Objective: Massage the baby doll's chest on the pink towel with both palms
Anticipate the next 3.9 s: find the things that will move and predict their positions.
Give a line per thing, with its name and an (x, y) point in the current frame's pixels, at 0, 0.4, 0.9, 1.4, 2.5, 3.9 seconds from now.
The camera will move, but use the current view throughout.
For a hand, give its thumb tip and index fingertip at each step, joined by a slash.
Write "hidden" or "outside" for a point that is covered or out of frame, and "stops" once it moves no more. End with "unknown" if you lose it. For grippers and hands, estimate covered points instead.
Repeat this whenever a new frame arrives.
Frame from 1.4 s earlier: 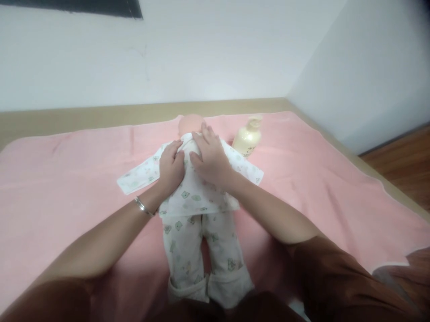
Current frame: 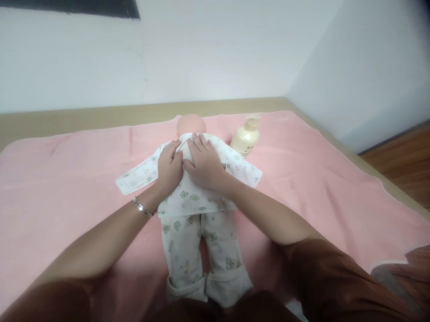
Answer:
left hand: (180, 154)/(184, 143) (180, 153)/(184, 142) (179, 152)/(183, 142) (185, 145)/(188, 140) (222, 105)/(240, 107) (157, 116)/(207, 108)
right hand: (187, 158)/(188, 140) (192, 151)/(199, 135) (186, 149)/(200, 139) (194, 147)/(197, 146) (233, 104)/(229, 122) (212, 105)/(197, 77)

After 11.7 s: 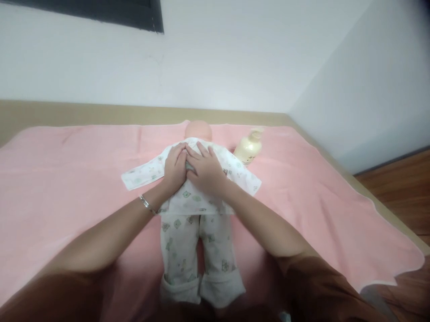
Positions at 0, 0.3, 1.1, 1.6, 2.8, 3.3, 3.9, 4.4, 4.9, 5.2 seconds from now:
left hand: (183, 152)/(190, 146) (185, 152)/(184, 139) (184, 153)/(187, 144) (184, 152)/(188, 144) (186, 153)/(190, 144) (188, 150)/(189, 143) (194, 155)/(195, 151) (196, 159)/(196, 150) (191, 152)/(192, 144) (190, 154)/(191, 144)
right hand: (190, 169)/(181, 156) (195, 156)/(196, 143) (194, 165)/(196, 149) (195, 160)/(197, 145) (194, 156)/(189, 144) (198, 159)/(204, 146) (204, 150)/(206, 149) (204, 150)/(204, 150) (199, 160)/(201, 150) (198, 158)/(199, 148)

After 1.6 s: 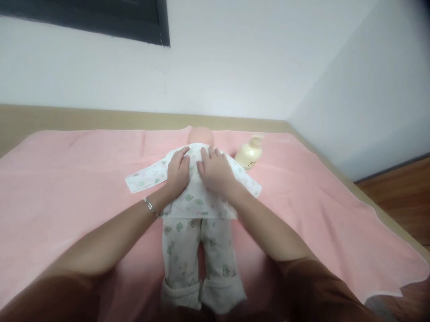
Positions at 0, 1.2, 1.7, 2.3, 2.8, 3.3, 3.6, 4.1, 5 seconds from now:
left hand: (187, 156)/(191, 148) (189, 157)/(193, 149) (191, 154)/(192, 148) (196, 159)/(197, 155) (199, 163)/(198, 154) (193, 156)/(194, 148) (193, 157)/(194, 148) (194, 158)/(193, 150) (190, 154)/(192, 153)
right hand: (197, 163)/(199, 150) (196, 160)/(192, 148) (200, 163)/(206, 150) (207, 154)/(208, 154) (206, 155)/(206, 154) (202, 164)/(203, 154) (201, 161)/(201, 153) (203, 156)/(206, 152) (199, 162)/(204, 153)

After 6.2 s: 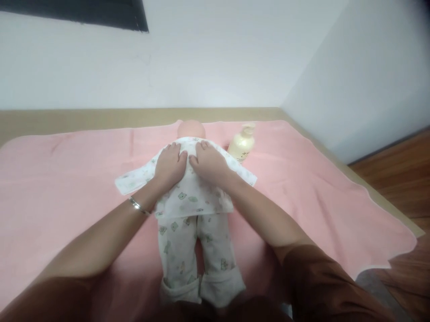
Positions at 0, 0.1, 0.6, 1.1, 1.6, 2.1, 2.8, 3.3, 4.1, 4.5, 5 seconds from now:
left hand: (184, 151)/(184, 151) (184, 152)/(183, 149) (184, 152)/(185, 151) (186, 159)/(191, 161) (190, 166)/(194, 159) (182, 156)/(186, 150) (188, 159)/(188, 149) (185, 156)/(185, 147) (184, 155)/(185, 145) stops
right hand: (192, 156)/(197, 146) (193, 155)/(200, 144) (193, 155)/(198, 142) (194, 161)/(195, 151) (194, 153)/(200, 142) (193, 155)/(197, 144) (193, 154)/(200, 143) (196, 153)/(201, 145) (191, 160)/(192, 148) (196, 151)/(196, 142) (188, 162)/(184, 152)

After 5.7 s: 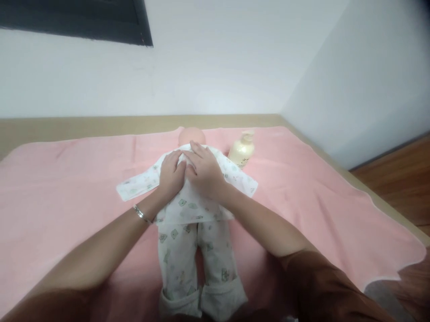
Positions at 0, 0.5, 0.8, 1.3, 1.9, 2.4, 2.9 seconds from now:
right hand: (191, 166)/(182, 155) (192, 165)/(180, 154) (181, 186)/(164, 178) (263, 113)/(251, 89) (233, 121)/(233, 111) (226, 126)/(229, 140) (230, 132)/(236, 140)

